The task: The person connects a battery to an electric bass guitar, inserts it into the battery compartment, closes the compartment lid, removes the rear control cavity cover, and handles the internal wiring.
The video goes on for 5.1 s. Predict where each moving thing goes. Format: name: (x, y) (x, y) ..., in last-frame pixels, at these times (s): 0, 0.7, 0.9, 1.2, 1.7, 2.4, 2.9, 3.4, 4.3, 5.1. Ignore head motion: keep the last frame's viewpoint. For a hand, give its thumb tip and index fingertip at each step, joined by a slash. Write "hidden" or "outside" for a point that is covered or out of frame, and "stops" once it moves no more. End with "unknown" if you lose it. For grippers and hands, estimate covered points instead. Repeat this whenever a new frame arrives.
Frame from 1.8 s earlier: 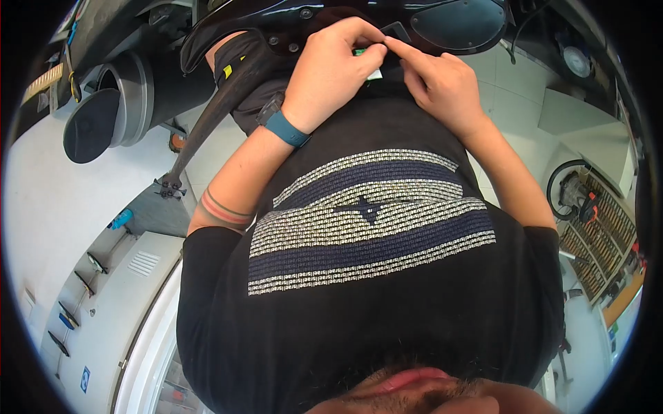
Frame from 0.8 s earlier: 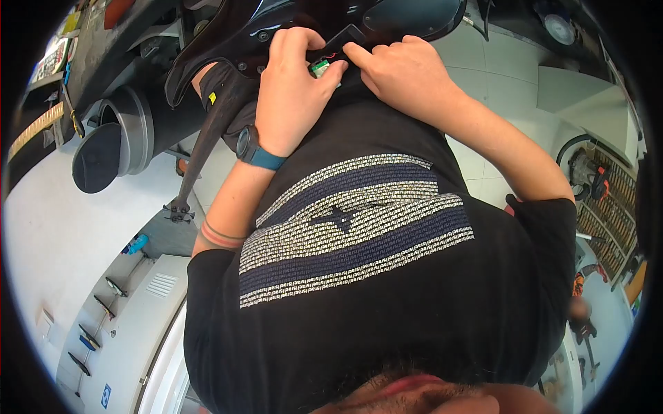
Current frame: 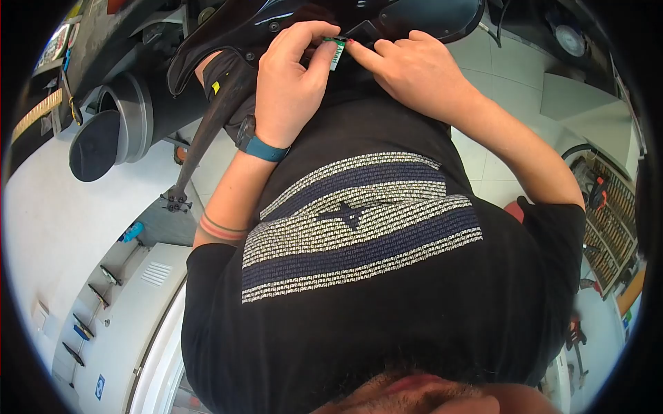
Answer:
green and white 9V battery: (336, 53) (336, 53) (340, 52) (342, 52) (342, 51) (360, 41) (349, 38) (352, 45) (355, 41) (354, 36)
left hand: (333, 45)/(335, 31) (337, 48)/(321, 31) (341, 50)/(332, 37) (341, 49)/(339, 36) (340, 48)/(331, 42) (361, 52)/(349, 49) (340, 58)/(353, 44) (335, 56)/(346, 44) (343, 56)/(354, 38) (349, 52)/(357, 44)
right hand: (380, 66)/(354, 46) (382, 61)/(368, 43) (384, 59)/(372, 42) (386, 69)/(368, 50) (390, 54)/(365, 39) (386, 51)/(386, 40) (368, 37)/(363, 26) (363, 37)/(367, 31) (362, 41)/(371, 39) (367, 40)/(376, 36)

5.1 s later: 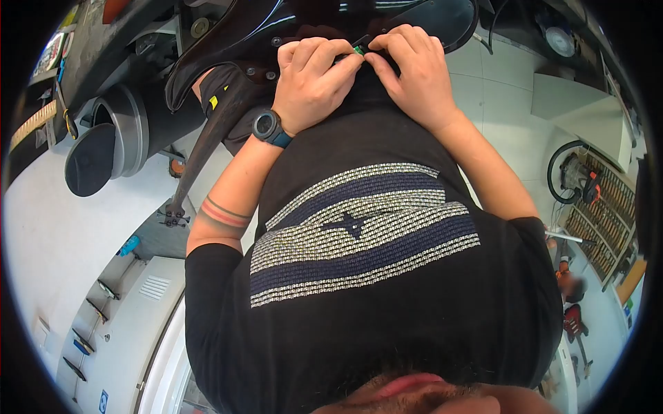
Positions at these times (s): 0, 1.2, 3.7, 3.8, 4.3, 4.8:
left hand: (351, 67)/(359, 60) (342, 66)/outside unknown
right hand: (369, 55)/(378, 51) (388, 47)/(395, 11) outside (445, 16)/(437, 7) (384, 66)/(368, 79) (378, 65)/(366, 79)

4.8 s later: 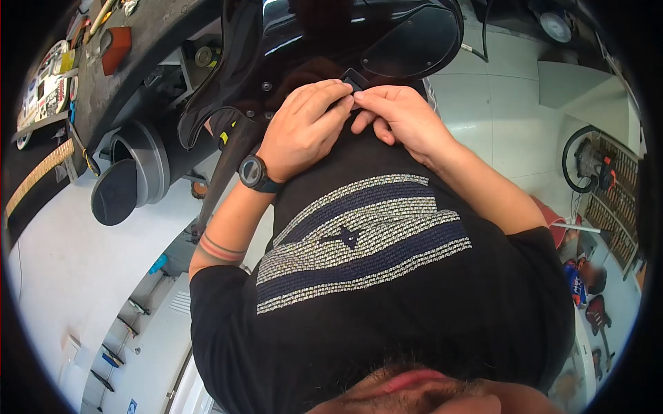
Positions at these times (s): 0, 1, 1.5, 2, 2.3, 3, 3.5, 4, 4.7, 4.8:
black battery compartment lid: (352, 91) (348, 87) (348, 87) (338, 90) (337, 90) (340, 90) (339, 88) (344, 88) (338, 88) (339, 88)
left hand: (342, 113)/(351, 98) (343, 113)/(349, 96) (338, 112)/(346, 97) (333, 102)/(324, 80) (329, 103)/(320, 80) (312, 105)/(322, 88) (306, 104)/(317, 92) (306, 105)/(329, 97) (299, 113)/(326, 107) (302, 115)/(320, 108)
right hand: (357, 93)/(350, 107) (359, 91)/(352, 112) (356, 84)/(351, 123) (342, 84)/(347, 122) (338, 85)/(347, 121) (321, 107)/(334, 112) (322, 109)/(333, 109) (321, 103)/(327, 106) (335, 91)/(346, 118) (335, 89)/(347, 116)

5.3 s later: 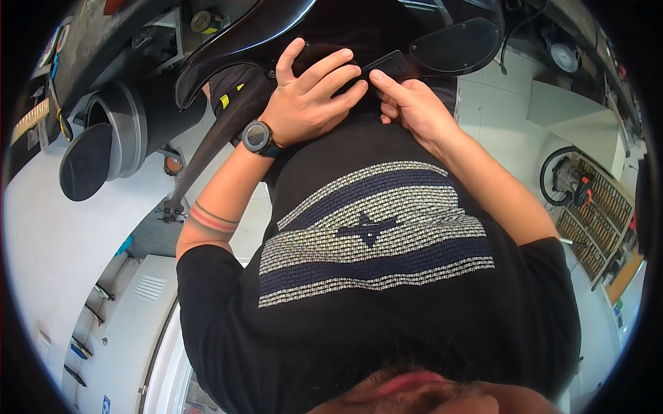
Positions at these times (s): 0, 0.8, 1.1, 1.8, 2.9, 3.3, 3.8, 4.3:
left hand: (340, 98)/(360, 90) (346, 94)/(356, 91) (343, 93)/(357, 89) (341, 98)/(360, 88) (342, 95)/(356, 88) (376, 75)/(375, 41) (376, 71)/(372, 16) (376, 74)/(365, 25)
right hand: (369, 71)/(386, 104) (374, 60)/(390, 98) (367, 67)/(377, 99) (367, 71)/(384, 101) (376, 71)/(371, 88) (395, 66)/(374, 74) (386, 66)/(371, 67) (390, 66)/(371, 74)

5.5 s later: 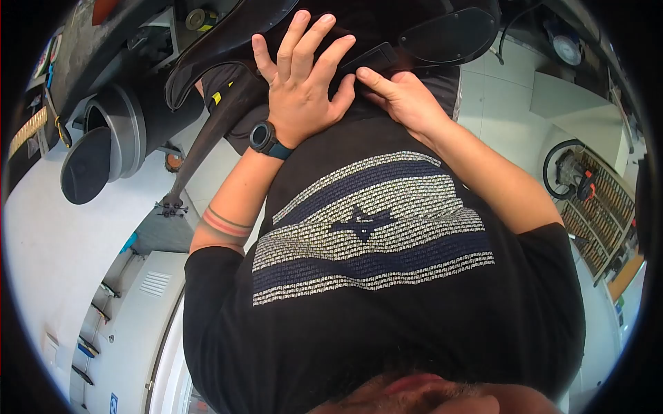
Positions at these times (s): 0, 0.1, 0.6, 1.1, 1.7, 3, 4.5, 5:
black electric bass guitar: (352, 23) (352, 23) (352, 23) (352, 23) (352, 23) (352, 23) outside (401, 14)
left hand: (349, 76)/(353, 41) (348, 74)/(357, 40) (326, 80)/(344, 64) (318, 100)/(333, 93) (320, 100)/(336, 93) (346, 87)/(355, 78) unknown
right hand: (359, 65)/(348, 72) (357, 67)/(347, 73) (360, 70)/(358, 87) (359, 71)/(357, 85) (369, 73)/(362, 94) (372, 69)/(357, 85) outside (532, 49)/(529, 41)

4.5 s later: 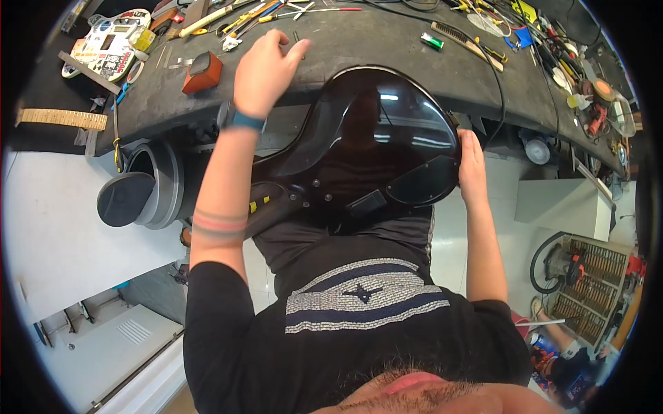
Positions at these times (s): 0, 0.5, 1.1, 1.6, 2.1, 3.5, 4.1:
black electric bass guitar: (357, 150) (389, 169) stops
small black battery snap connector with wires: (296, 41) (320, 42) (479, 159) (481, 165) hidden (470, 178) hidden
left hand: (305, 43)/(283, 47) (311, 30)/(322, 37) (465, 161)/(473, 155) (463, 166)/(476, 164) (466, 165)/(480, 167) (462, 182)/(472, 173) (455, 175)/(464, 172)
right hand: (465, 132)/(452, 134) (482, 174)/(482, 167) (493, 166)/(488, 159) (481, 175)/(486, 177) (474, 172)/(483, 189) (473, 185)/(479, 190) (470, 186)/(479, 194)

